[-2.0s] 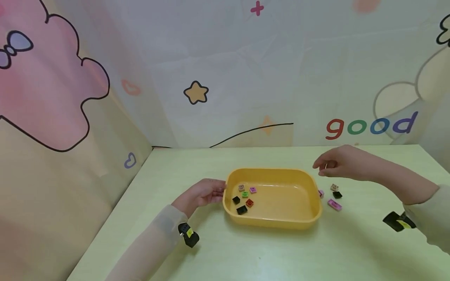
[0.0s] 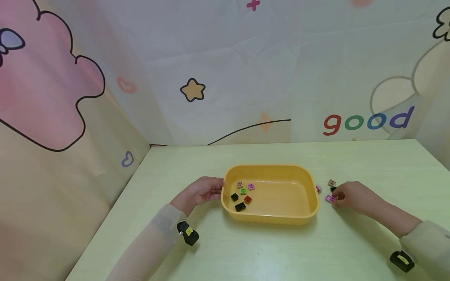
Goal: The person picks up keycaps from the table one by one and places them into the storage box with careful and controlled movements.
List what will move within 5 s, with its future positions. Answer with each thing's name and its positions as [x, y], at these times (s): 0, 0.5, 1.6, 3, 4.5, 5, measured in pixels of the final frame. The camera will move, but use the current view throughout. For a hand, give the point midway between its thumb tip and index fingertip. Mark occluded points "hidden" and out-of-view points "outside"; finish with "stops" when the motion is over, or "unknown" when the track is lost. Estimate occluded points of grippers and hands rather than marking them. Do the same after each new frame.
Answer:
long pink keycap: [331, 200] [339, 197] [310, 155] [256, 171] [252, 194] [253, 193]
right hand: [328, 198] [335, 196] [308, 158] [258, 170] [254, 190] [254, 188]

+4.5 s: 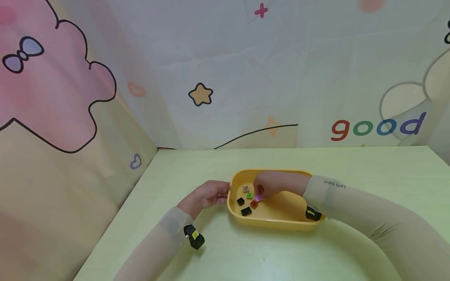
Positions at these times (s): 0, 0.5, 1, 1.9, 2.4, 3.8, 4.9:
black keycap: [343, 197] [343, 197] [343, 197] [343, 197] [343, 197] [344, 196] [354, 163]
right hand: [260, 194] [261, 193] [270, 173] [324, 175] [340, 191] [336, 194] [348, 166]

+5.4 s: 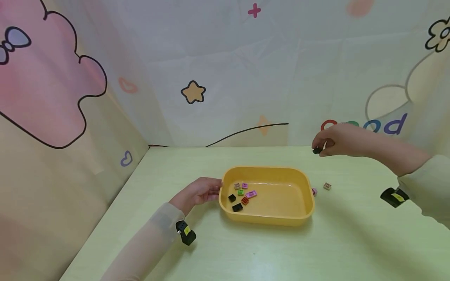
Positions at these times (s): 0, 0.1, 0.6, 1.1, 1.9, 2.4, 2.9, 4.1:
black keycap: [317, 150] [312, 151] [284, 157] [262, 168] [252, 182] [251, 186] stops
right hand: [313, 154] [307, 154] [282, 159] [262, 169] [252, 181] [252, 184] [252, 180] [327, 173]

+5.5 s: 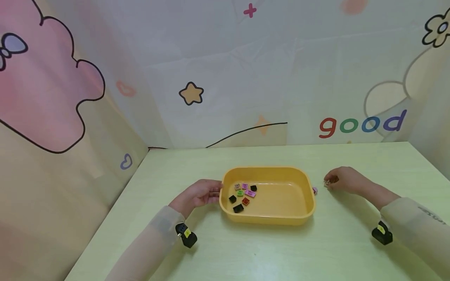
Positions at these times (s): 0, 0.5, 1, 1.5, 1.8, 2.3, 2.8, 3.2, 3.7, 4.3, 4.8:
beige keycap: [328, 184] [333, 177] [340, 169] [339, 152] [331, 139] [300, 140] [272, 149] [256, 169] [251, 190] [253, 200] [254, 201]
right hand: [322, 182] [327, 177] [333, 168] [332, 154] [325, 142] [296, 142] [268, 151] [254, 169] [252, 189] [254, 196] [254, 197]

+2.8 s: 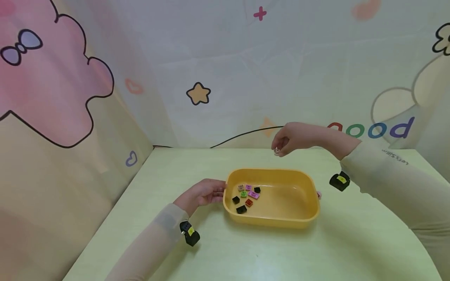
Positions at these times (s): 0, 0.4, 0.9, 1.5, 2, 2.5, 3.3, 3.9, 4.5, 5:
beige keycap: [278, 151] [261, 170] [255, 192] [257, 201] stops
right hand: [274, 153] [259, 171] [256, 190] [258, 198] [258, 199] [265, 176] [298, 164] [320, 169] [319, 185] [312, 192]

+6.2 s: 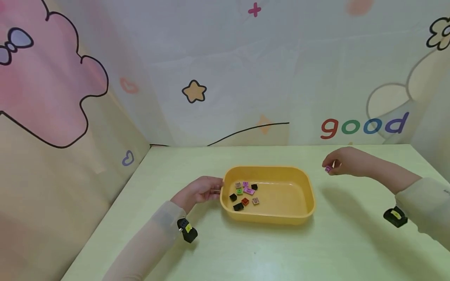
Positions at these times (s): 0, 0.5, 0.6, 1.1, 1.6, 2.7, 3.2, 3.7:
small pink keycap: [328, 169] [319, 153] [314, 152] [292, 156] [271, 168] [259, 186] [258, 189] [258, 191]
right hand: [320, 170] [313, 156] [309, 156] [287, 159] [268, 169] [257, 185] [256, 187] [257, 183]

